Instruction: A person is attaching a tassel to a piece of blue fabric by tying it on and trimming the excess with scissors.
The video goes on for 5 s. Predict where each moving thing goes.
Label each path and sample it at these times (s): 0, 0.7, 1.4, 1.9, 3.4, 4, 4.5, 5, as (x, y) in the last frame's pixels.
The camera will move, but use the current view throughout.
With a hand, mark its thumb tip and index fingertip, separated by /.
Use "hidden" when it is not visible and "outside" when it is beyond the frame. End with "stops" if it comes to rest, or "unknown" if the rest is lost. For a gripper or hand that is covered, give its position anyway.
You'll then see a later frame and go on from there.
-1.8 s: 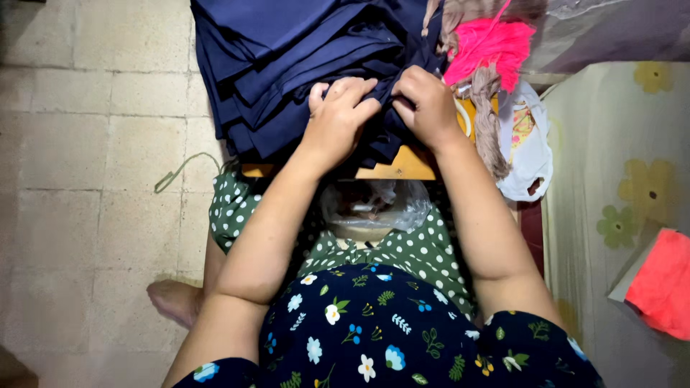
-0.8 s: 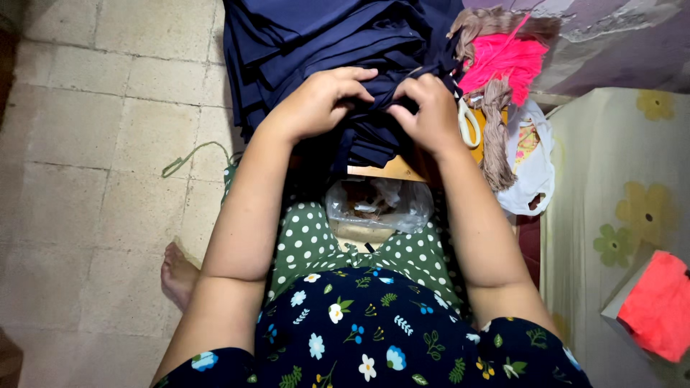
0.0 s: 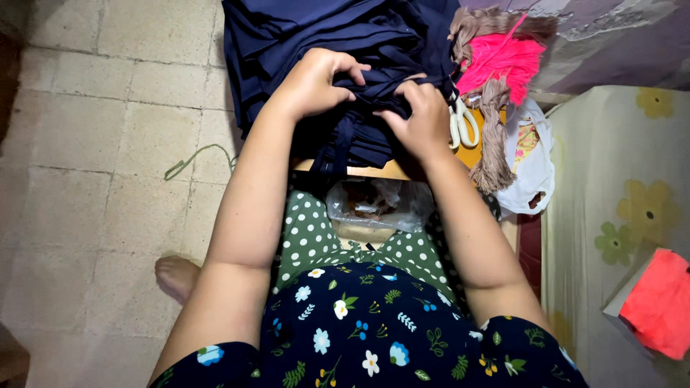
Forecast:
navy blue fabric strap: (372, 95) (351, 114) (349, 119) (354, 121) (401, 138) (416, 133) (395, 132) (382, 140)
left hand: (351, 100)/(361, 87) (353, 97)/(362, 83) (351, 98)/(362, 84) (350, 99)/(361, 85) (389, 139)/(393, 135) (392, 143)/(393, 138) (384, 137)/(389, 135) (375, 137)/(380, 141)
right hand: (376, 113)/(397, 96) (347, 128)/(357, 136) (348, 127)/(351, 139) (360, 127)/(360, 136) (416, 133)/(402, 152) (458, 119)/(450, 130) (400, 139)/(400, 104) (391, 137)/(382, 127)

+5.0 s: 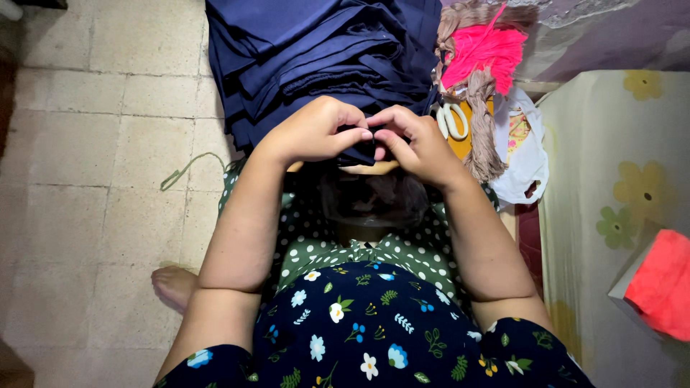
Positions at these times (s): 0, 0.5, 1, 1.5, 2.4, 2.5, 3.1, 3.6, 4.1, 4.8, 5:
navy blue fabric strap: (369, 138) (374, 130) (372, 133) (376, 138) (377, 132) (376, 129) (375, 119) (381, 123) (408, 139) stops
left hand: (361, 135)/(367, 139) (353, 121)/(353, 137) (353, 120)/(352, 135) (350, 124)/(349, 138) (348, 117)/(349, 130) (342, 114)/(344, 127) (323, 120)/(323, 132) (330, 115)/(330, 107) (408, 151)/(400, 150) (396, 148)/(395, 158) (390, 146)/(390, 157)
right hand: (378, 134)/(367, 125) (392, 141)/(379, 126) (388, 142)/(389, 143) (398, 154)/(401, 159) (409, 148)/(403, 144) (410, 141)/(407, 138) (429, 124)/(443, 95) (431, 122)/(449, 105) (410, 141)/(420, 125) (435, 128)/(455, 110) (437, 126)/(455, 105)

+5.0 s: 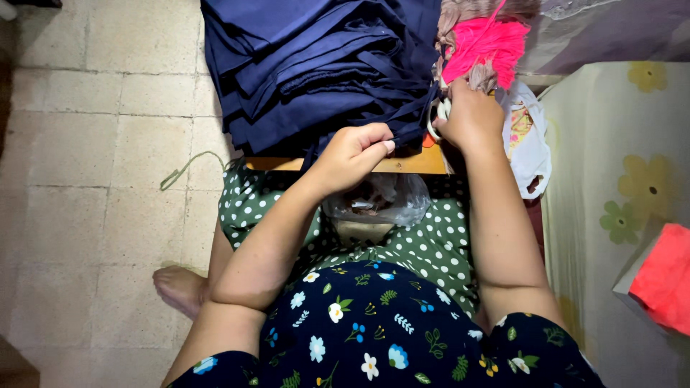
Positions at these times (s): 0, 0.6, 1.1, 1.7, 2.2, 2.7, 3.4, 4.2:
navy blue fabric strap: (402, 136) (399, 130) (376, 111) (366, 127) (368, 128) (376, 124) (382, 130) (358, 97)
white-handled scissors: (442, 110) (458, 102) (469, 142) (392, 149) (388, 147) (388, 145) (393, 147) (429, 66)
left hand: (389, 144)/(390, 155) (387, 139)/(387, 150) (361, 114)/(368, 126) (357, 127)/(370, 131) (357, 125)/(368, 130) (368, 130)/(381, 135) (368, 132)/(376, 142) (358, 93)/(356, 90)
right hand: (437, 121)/(455, 100) (471, 133)/(494, 98) (498, 178)/(480, 140) (401, 187)/(398, 143) (392, 183)/(391, 146) (396, 184)/(392, 145) (396, 177)/(394, 148) (433, 99)/(439, 80)

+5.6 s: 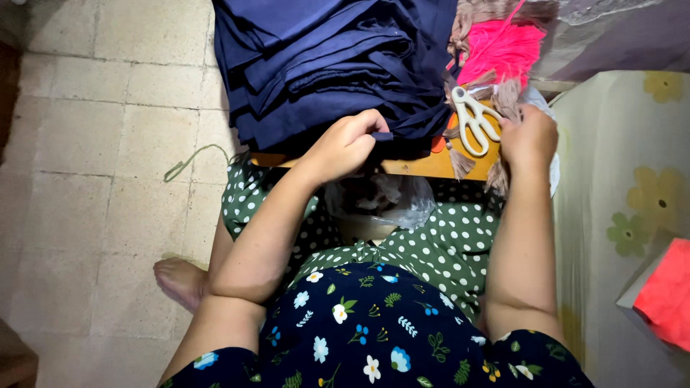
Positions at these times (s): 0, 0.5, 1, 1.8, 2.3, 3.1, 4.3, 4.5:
navy blue fabric strap: (384, 136) (387, 104) (397, 116) (392, 104) (405, 105) (412, 111) (411, 75) (410, 80)
thick beige thread bundle: (507, 129) (497, 104) (424, 112) (495, 93) (472, 95) (497, 90) (505, 88) (497, 90)
left hand: (367, 137)/(384, 137) (378, 107)/(392, 92) (383, 133)/(389, 79) (369, 116)/(374, 87) (397, 131)/(383, 85) (415, 151)/(384, 126) (406, 93)/(393, 63) (406, 103)/(391, 71)
right hand: (503, 120)/(519, 108) (507, 77)/(501, 67) (415, 95)/(414, 78) (507, 44)/(506, 42) (477, 61)/(476, 64) (509, 55)/(510, 54) (513, 58)/(521, 54) (503, 62)/(512, 55)

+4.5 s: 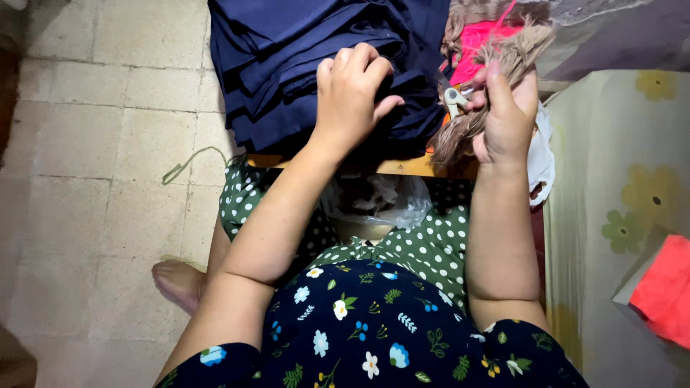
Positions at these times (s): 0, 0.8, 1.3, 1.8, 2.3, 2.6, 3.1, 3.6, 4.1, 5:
white-handled scissors: (454, 101) (457, 110) (458, 113) (462, 110) (442, 124) (441, 120) (439, 108) stops
thick beige thread bundle: (487, 92) (441, 97) (414, 115) (404, 117) (410, 120) (416, 133) (403, 131) (401, 126) (402, 124) (398, 132)
left hand: (399, 105)/(384, 73) (444, 135)/(430, 96) (430, 137)/(445, 117) (416, 131)/(427, 108) (427, 139)/(432, 123) (432, 163)/(425, 147) (420, 139)/(420, 142) (416, 130)/(414, 128) (414, 138)/(411, 132) (415, 132)/(420, 118)
right hand: (494, 64)/(502, 57) (436, 73)/(451, 57) (455, 124)/(466, 100) (466, 126)/(471, 100) (450, 109)/(446, 104) (415, 115)/(412, 119) (459, 108)/(449, 120) (416, 119)/(415, 126) (416, 124)/(419, 129) (426, 125)/(423, 127)

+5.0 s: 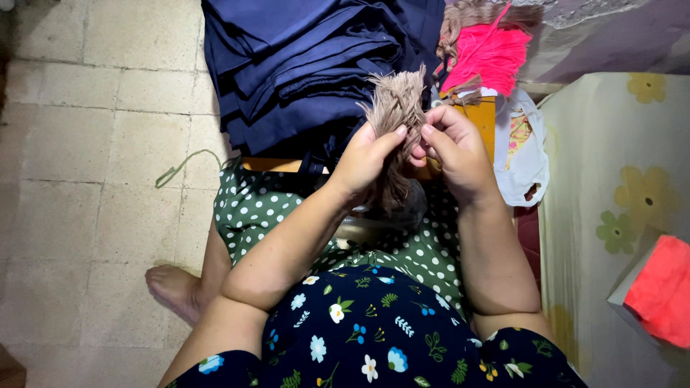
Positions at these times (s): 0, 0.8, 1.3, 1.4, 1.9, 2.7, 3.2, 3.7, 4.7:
white-handled scissors: (436, 103) (436, 103) (436, 103) (436, 103) (436, 103) (436, 124) (436, 112) (436, 112) hidden
thick beige thread bundle: (395, 135) (394, 133) (354, 130) (356, 130) (342, 123) (373, 137) (384, 137) (385, 138) (407, 128)
thin beige thread strand: hidden hidden (473, 149) (482, 142) (473, 131) (436, 143) (430, 145) (424, 147) hidden
left hand: (411, 134)/(416, 120) (398, 130)/(406, 117) (365, 118)/(368, 141) (362, 119)/(367, 142) (355, 115)/(357, 128) (385, 134)/(392, 140) (397, 150)/(396, 156) (399, 153)/(406, 155) (414, 142)/(411, 142)
right hand: (423, 128)/(420, 130) (414, 130)/(417, 135) (487, 102)/(486, 110) (487, 103)/(484, 110) (483, 107)/(478, 113) (445, 124)/(449, 104) (411, 130)/(417, 131) (456, 114)/(461, 109) (414, 126)/(415, 124)

